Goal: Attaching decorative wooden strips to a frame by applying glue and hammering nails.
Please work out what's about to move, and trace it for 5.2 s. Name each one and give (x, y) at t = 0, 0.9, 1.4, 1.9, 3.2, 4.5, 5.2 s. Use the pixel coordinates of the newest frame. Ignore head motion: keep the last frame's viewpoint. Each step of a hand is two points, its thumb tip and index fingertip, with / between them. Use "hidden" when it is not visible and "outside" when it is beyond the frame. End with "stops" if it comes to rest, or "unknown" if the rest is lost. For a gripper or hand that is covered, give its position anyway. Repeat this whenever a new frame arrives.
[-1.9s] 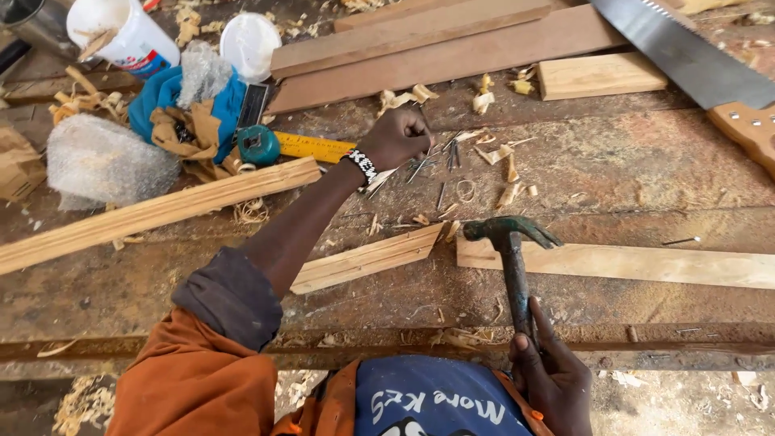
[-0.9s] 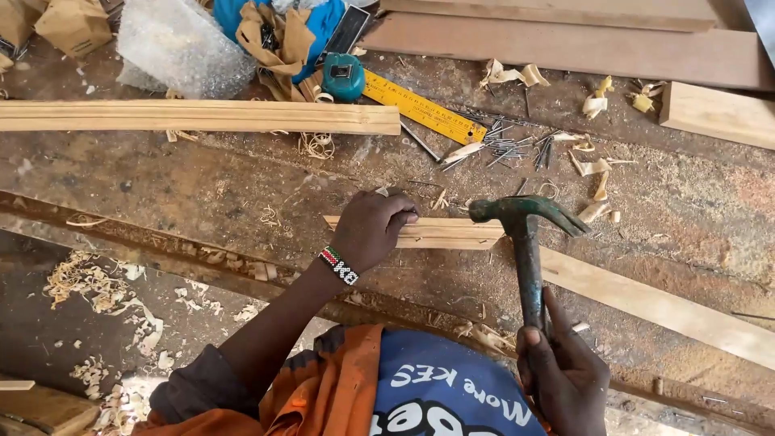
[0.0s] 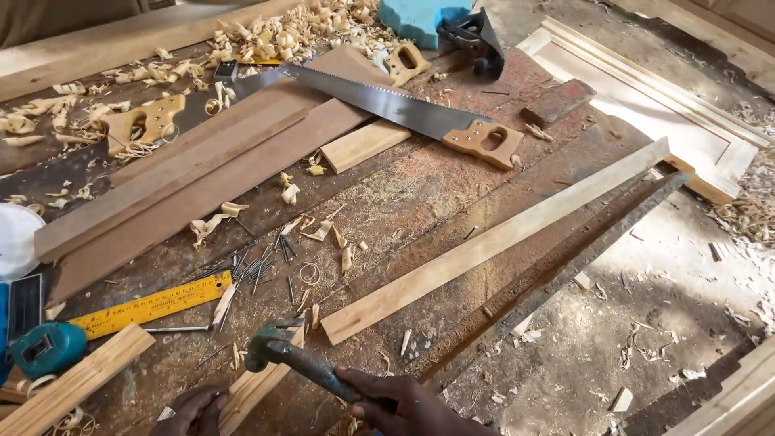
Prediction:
green claw hammer: (303, 365) (323, 356) (311, 343) (320, 318) (340, 302) (273, 321) (273, 321)
short mitred wooden strip: (252, 385) (252, 385) (252, 385) (252, 385) outside outside outside
left hand: (223, 396)/(226, 388) (229, 391)/(230, 390) (223, 394)/(228, 395) (260, 433)/(189, 372) outside outside outside
right hand: (354, 408)/(340, 370) (352, 413)/(335, 373) (336, 399)/(312, 362) (337, 384)/(314, 338) (360, 337)/(338, 308) outside outside

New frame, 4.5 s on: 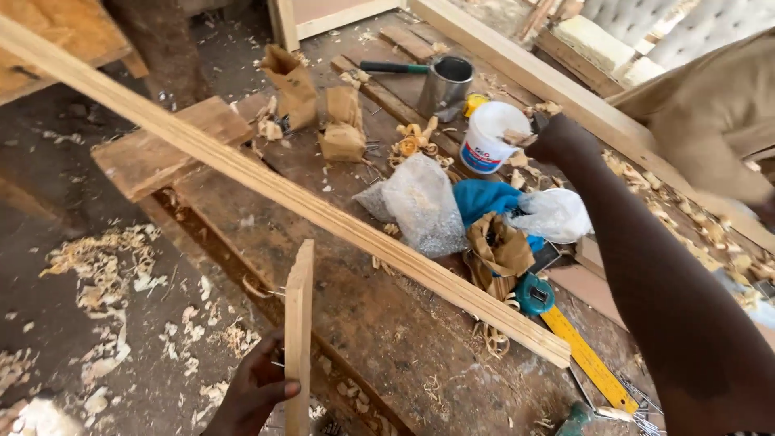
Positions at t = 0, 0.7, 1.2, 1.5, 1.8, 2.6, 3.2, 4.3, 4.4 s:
short mitred wooden strip: (298, 342) (348, 338) (342, 360) (394, 378) (461, 433) outside outside outside outside
wooden glue spreader stick: (523, 139) (542, 157) (597, 175) (587, 300) (571, 398) outside outside outside outside
left hand: (299, 378)/(298, 331) (343, 366)/(342, 322) (329, 340)/(342, 315) (377, 349)/(396, 315) (458, 398)/(479, 366) outside (576, 422)/(590, 410) (567, 425)/(581, 413) outside
right hand: (530, 155)/(548, 144) (558, 180)/(560, 170) (600, 202)/(604, 196) (602, 352)/(576, 329) outside/(587, 418) outside outside outside outside

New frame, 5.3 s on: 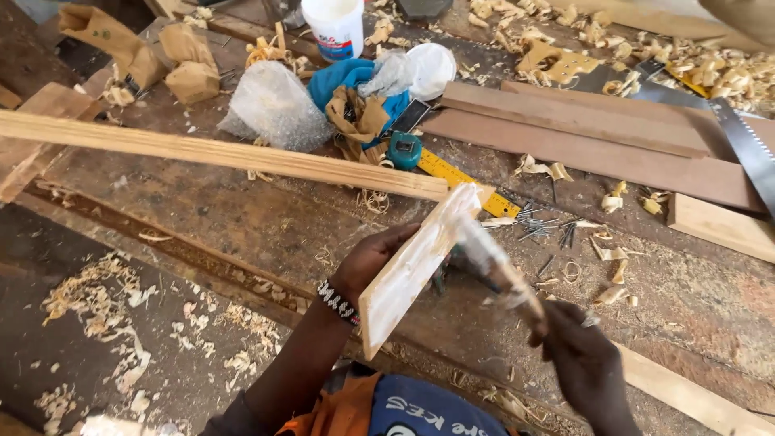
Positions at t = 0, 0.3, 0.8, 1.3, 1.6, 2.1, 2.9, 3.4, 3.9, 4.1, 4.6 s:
short mitred wooden strip: (418, 266) (423, 274) (422, 268) (422, 270) (428, 284) (426, 288) (427, 280) (434, 272) (440, 268) stops
wooden glue spreader stick: (503, 274) (544, 247) (517, 280) (484, 310) (546, 252) (543, 259) (509, 284) (575, 263) (574, 277) (587, 270) (581, 270)
left hand: (414, 228)/(442, 235) (419, 234)/(447, 229) (415, 232)/(444, 229) (415, 234)/(438, 218) (429, 243)/(456, 240) (423, 251)/(450, 241) (424, 244)/(451, 226) (431, 262)/(460, 236) (436, 271)/(459, 240) stops
right hand: (536, 330)/(531, 303) (567, 306)/(561, 288) (550, 336)/(541, 309) (526, 358)/(516, 333) (568, 315)/(566, 289) (560, 323)/(559, 294) (536, 341)/(525, 316) (603, 332)/(609, 309) (611, 354)/(621, 330) (617, 342)/(629, 316) (608, 346)/(625, 317)

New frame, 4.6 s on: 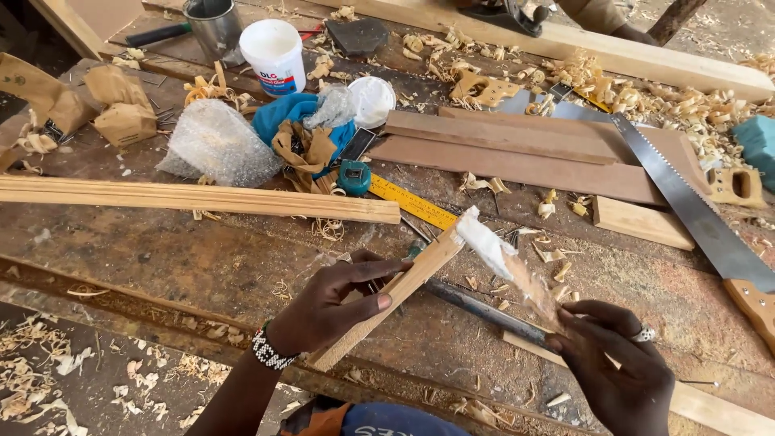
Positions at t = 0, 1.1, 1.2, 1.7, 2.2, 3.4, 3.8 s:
short mitred wooden strip: (396, 291) (363, 221) (360, 217) (346, 219) (341, 225) (129, 270) outside
wooden glue spreader stick: (521, 276) (523, 300) (527, 295) (473, 294) (463, 302) (280, 35) (268, 43)
left hand: (385, 298)/(407, 267) (324, 214)/(333, 200) (321, 213)/(328, 198) (327, 226)/(324, 203) (323, 232)/(309, 201) (155, 277)/(130, 271) (29, 336)/(1, 330)
right hand: (552, 344)/(563, 315) (556, 345)/(510, 316) (546, 352)/(510, 322) (486, 354)/(500, 321) (472, 359)/(485, 321) (310, 49)/(311, 45) (292, 31)/(294, 12)

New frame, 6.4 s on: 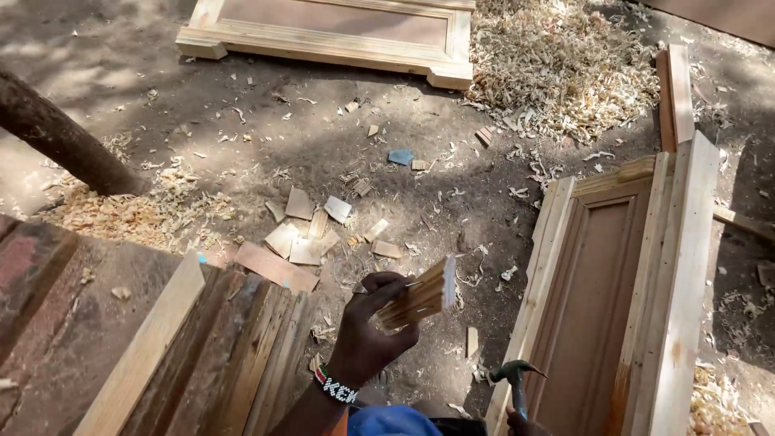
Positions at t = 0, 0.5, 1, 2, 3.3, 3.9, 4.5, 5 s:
green claw hammer: hidden hidden (559, 178) hidden outside outside outside (406, 8)
short mitred wooden strip: (414, 297) (434, 161) (408, 60) outside outside outside (444, 35) (442, 44)
left hand: (414, 324)/(410, 285) (430, 158)/(433, 127) (414, 32)/(415, 24) outside outside outside (445, 28)/(449, 33) (442, 37)/(446, 41)

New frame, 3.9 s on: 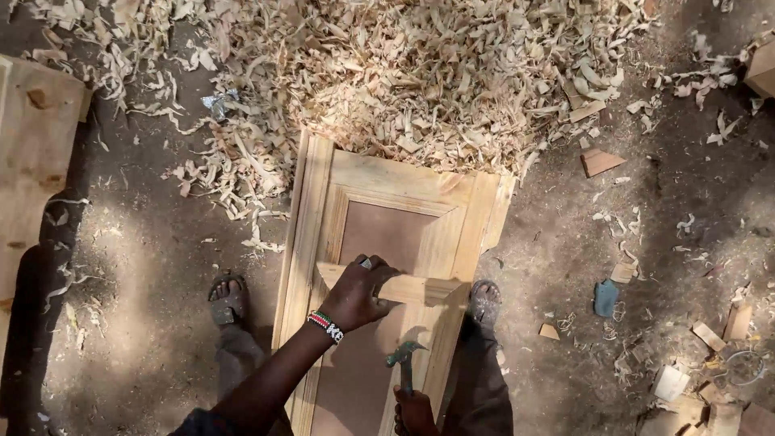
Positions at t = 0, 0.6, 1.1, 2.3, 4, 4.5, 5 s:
green claw hammer: (406, 373) (406, 351) (413, 365) (420, 356) (499, 257) (385, 209) (375, 215)
short mitred wooden strip: (394, 287) (388, 213) (392, 210) (394, 212) (395, 219) stops
left hand: (386, 300)/(402, 271) (392, 219)/(404, 212) (400, 221)/(406, 213) (404, 216)/(412, 208) (394, 210)/(343, 220) (390, 220)/(340, 229) (380, 226)/(340, 227)
right hand: (395, 384)/(401, 403) (397, 361)/(394, 375) (406, 371)/(404, 387) (415, 363)/(407, 378) (503, 277)/(486, 278) (403, 231)/(398, 214) (390, 229)/(387, 214)

